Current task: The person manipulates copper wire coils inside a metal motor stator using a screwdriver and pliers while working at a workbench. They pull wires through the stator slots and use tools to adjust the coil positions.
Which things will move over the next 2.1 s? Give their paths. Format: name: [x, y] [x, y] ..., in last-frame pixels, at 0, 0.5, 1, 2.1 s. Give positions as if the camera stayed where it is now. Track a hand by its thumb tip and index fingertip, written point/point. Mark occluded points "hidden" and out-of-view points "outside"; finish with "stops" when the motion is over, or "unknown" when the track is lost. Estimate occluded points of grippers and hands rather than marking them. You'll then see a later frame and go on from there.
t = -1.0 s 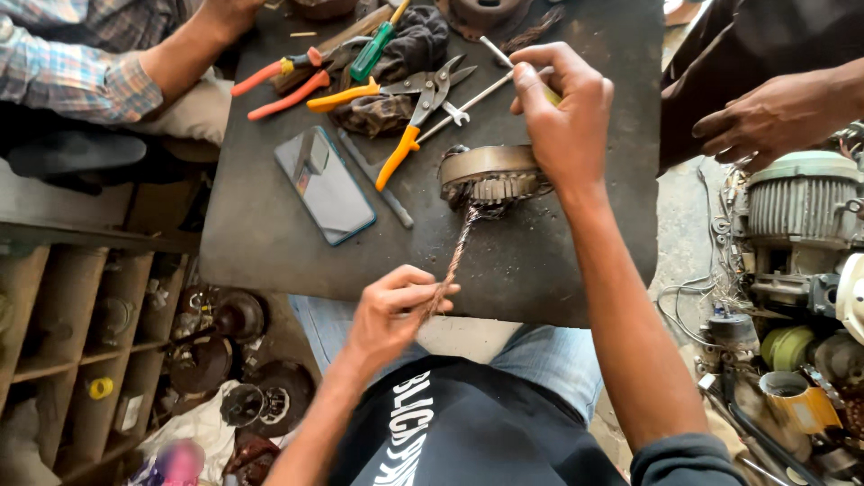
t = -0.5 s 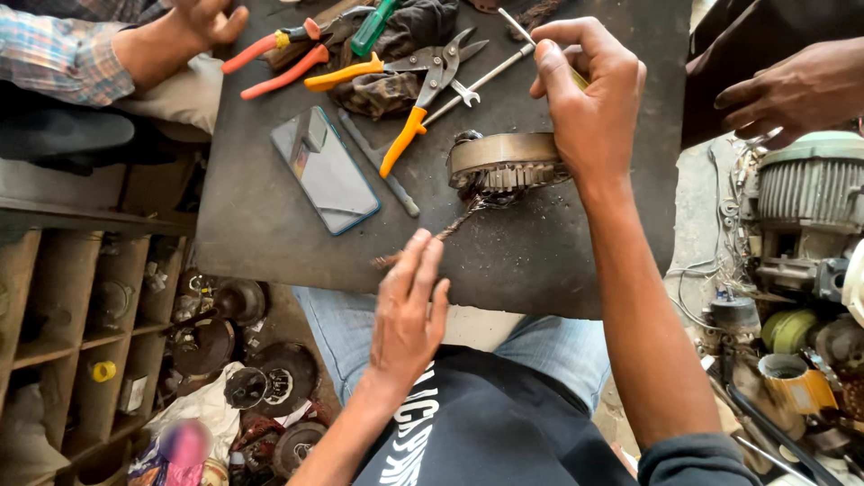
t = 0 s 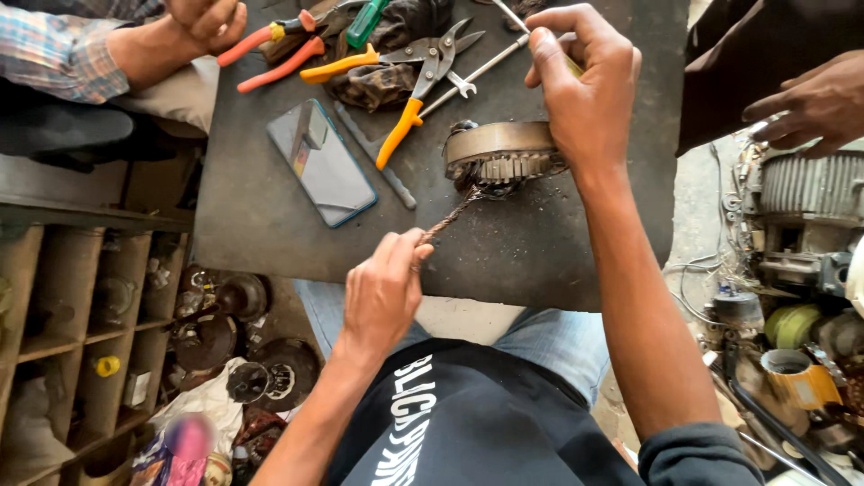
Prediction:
twisted copper wire bundle: [440, 227] [464, 253] hidden [428, 268]
left hand: [425, 250]/[419, 237] [437, 273]/[442, 305] [498, 245]/[494, 208] [534, 208]/[522, 202]
right hand: [541, 33]/[532, 27] [545, 29]/[536, 24] [540, 23]/[536, 30] [546, 33]/[544, 47]

